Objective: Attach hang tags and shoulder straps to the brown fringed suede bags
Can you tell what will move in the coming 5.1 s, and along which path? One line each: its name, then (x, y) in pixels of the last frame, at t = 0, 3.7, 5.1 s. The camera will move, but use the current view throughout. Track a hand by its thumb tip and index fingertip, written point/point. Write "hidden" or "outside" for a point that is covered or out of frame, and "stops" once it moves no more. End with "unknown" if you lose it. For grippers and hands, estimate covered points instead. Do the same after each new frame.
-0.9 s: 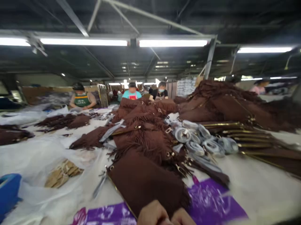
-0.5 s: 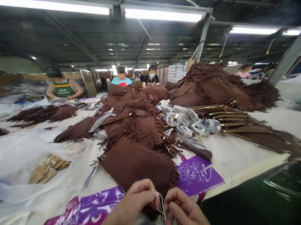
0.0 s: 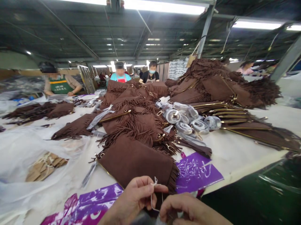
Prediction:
brown fringed suede bag: hidden (142, 166) (130, 140)
kraft paper hang tag with string: (158, 209) (181, 193) hidden
left hand: (157, 187)/(152, 192) (132, 197)/(139, 179) (53, 197)/(64, 175)
right hand: outside/(161, 224) (181, 171)/(177, 156) unknown

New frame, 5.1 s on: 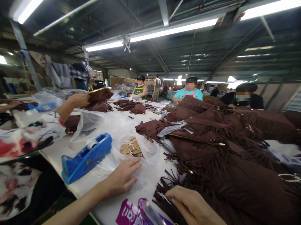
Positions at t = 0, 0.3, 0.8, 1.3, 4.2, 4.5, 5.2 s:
coiled plastic-wrapped shoulder strap: hidden hidden hidden hidden outside outside (233, 224)
left hand: (133, 180)/(142, 167) (131, 174)/(141, 165) (135, 180)/(143, 170) (137, 177)/(146, 169) outside (274, 215)/(288, 211) (241, 198)/(227, 195)

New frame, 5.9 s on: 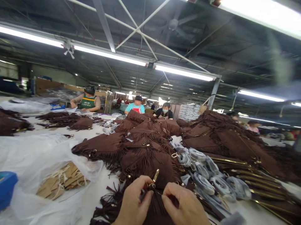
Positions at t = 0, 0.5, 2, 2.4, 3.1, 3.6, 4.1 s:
brown fringed suede bag: (153, 211) (153, 211) (168, 223) (163, 219) (164, 219) (158, 213) (155, 214)
left hand: (149, 194)/(152, 191) (154, 207)/(160, 196) (148, 207)/(146, 216) (157, 224)/outside (158, 220)/(171, 220) outside/(184, 221) outside/(187, 219)
right hand: (167, 196)/(167, 205) (170, 208)/(169, 217) outside outside outside outside outside

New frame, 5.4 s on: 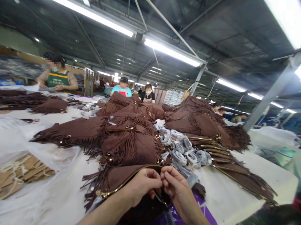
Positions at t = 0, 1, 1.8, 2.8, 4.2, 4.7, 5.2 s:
brown fringed suede bag: (132, 182) (134, 190) (136, 189) (134, 192) (136, 195) (138, 200) (144, 196)
left hand: (160, 186)/(160, 183) (169, 198)/(163, 199) (165, 192)/(165, 195) (161, 197)/(163, 203) (165, 188)/(162, 193) (148, 218)/(167, 208) (122, 198)/(130, 200)
right hand: (165, 172)/(164, 171) (166, 180)/(161, 180) (171, 188)/(167, 188) (167, 194)/(167, 199) outside/(176, 220) unknown

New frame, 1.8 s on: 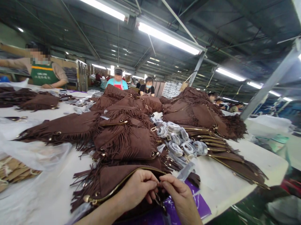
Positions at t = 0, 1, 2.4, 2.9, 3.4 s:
brown fringed suede bag: (127, 184) (126, 187) (128, 189) (128, 195) (135, 191)
left hand: (157, 185)/(158, 188) (153, 190)/(155, 196) (159, 180)/(155, 185) (139, 213)/(158, 201) (111, 194)/(120, 195)
right hand: (163, 182)/(159, 181) (160, 187)/(160, 191) outside/(169, 210) unknown

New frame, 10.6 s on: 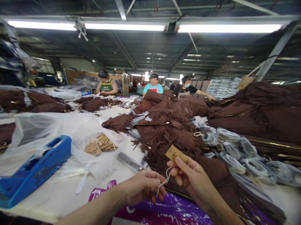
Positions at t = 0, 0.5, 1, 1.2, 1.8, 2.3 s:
brown fringed suede bag: (202, 181) (202, 181) (194, 175) (190, 171) (185, 167) (182, 164)
kraft paper hang tag with string: (177, 156) (175, 179) (173, 202) (173, 201) (172, 199) (168, 194)
left hand: (164, 185)/(165, 184) (156, 194)/(154, 200) (156, 181)/(153, 175) (152, 175)/(149, 177) (154, 180)/(152, 180) (149, 178)/(151, 175)
right hand: (174, 158)/(169, 163) (175, 191)/(172, 177) (165, 177)/(167, 188) (165, 176)/(164, 184) (164, 179)/(164, 188) (163, 175)/(163, 182)

